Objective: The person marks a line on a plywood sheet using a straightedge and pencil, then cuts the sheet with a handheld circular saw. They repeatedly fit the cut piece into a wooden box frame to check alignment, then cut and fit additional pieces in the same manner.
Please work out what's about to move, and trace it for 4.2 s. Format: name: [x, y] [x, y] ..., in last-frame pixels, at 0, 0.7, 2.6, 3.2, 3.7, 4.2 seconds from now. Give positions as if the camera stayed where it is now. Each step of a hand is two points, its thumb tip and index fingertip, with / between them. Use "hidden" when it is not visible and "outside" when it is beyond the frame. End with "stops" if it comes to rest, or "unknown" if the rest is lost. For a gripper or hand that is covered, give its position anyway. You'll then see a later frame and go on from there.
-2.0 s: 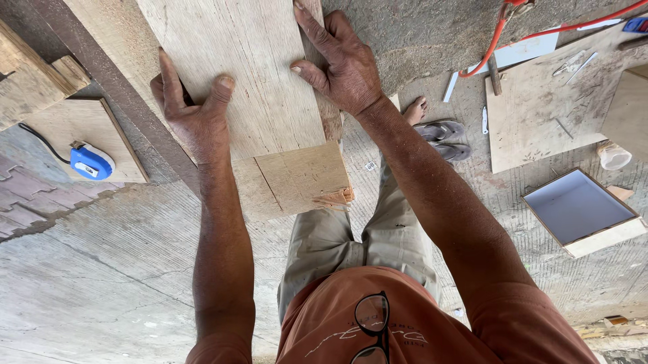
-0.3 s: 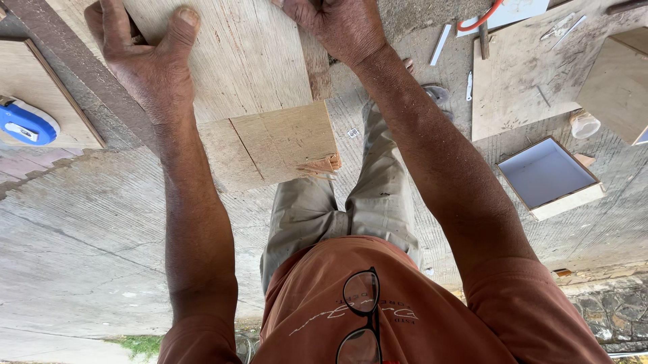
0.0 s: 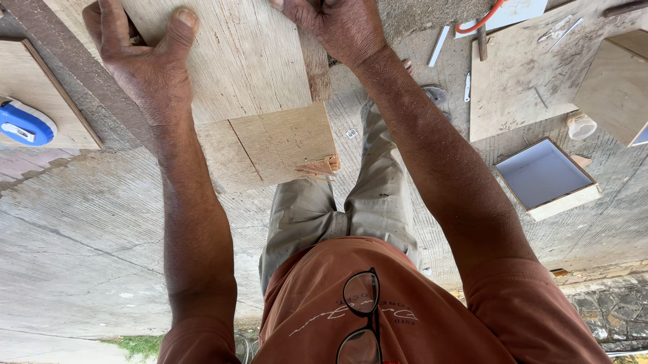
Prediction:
pale plywood piece with leaf print: [235, 43] [235, 37] outside outside outside outside
left hand: [196, 26]/outside [196, 21]/outside [277, 23]/outside [277, 20]/outside [243, 31]/outside [277, 10]/outside

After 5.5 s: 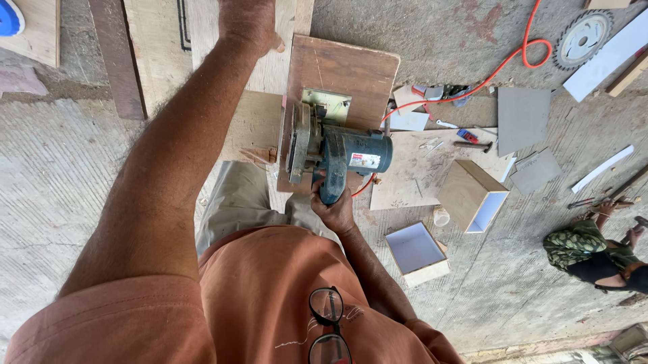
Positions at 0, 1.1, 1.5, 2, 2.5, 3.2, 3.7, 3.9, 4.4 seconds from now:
teal circular saw with wooden base: [337, 145] [335, 144] [337, 140] [342, 128] [345, 115] [349, 96] [351, 87] [351, 84] [354, 72]
right hand: [314, 197]/[321, 175] [313, 195]/[318, 182] [315, 192]/[320, 179] [318, 182]/[324, 169] [321, 170]/[328, 156] [323, 155]/[330, 142] [325, 148]/[331, 133] [326, 145]/[332, 131] [328, 134]/[334, 121]

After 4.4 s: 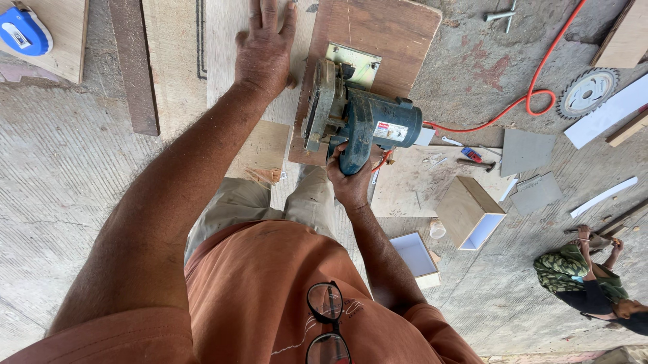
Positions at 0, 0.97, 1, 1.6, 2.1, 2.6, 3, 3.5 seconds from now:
teal circular saw with wooden base: [361, 110] [367, 94] [367, 93] [374, 76] [378, 64] [381, 54] [383, 48] [386, 42]
left hand: [295, 85]/[288, 3] [293, 86]/[291, 6] [293, 86]/[291, 6] [294, 87]/[292, 7] [291, 80]/[293, 7] [288, 77]/[294, 7] [283, 63]/[295, 8] [287, 71]/[296, 9]
right hand: [333, 161]/[339, 149] [340, 146]/[347, 133] [340, 146]/[347, 132] [346, 130]/[357, 115] [350, 120]/[362, 103] [354, 109]/[368, 94] [357, 104]/[370, 88] [361, 96]/[373, 80]

